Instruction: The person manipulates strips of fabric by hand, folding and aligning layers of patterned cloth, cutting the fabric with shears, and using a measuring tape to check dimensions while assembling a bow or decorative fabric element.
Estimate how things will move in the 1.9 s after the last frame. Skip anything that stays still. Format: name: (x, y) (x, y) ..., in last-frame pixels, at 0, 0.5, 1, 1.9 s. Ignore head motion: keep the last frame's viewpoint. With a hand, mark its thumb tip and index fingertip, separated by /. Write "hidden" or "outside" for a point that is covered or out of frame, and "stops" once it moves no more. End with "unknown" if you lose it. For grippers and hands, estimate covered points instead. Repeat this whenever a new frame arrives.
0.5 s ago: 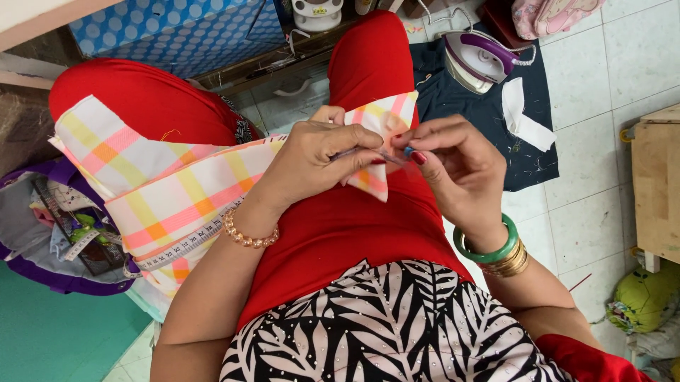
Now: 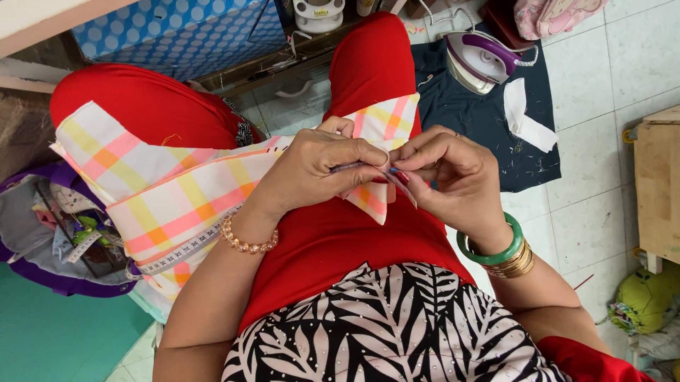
pink and yellow plaid fabric strip: (239, 189) (238, 187) (241, 184) (253, 173)
white measuring tape: (207, 235) (206, 235) (208, 234) (223, 230)
right hand: (397, 174)/(400, 163) (395, 171)/(398, 161) (391, 173)/(395, 163) (424, 175)/(432, 172)

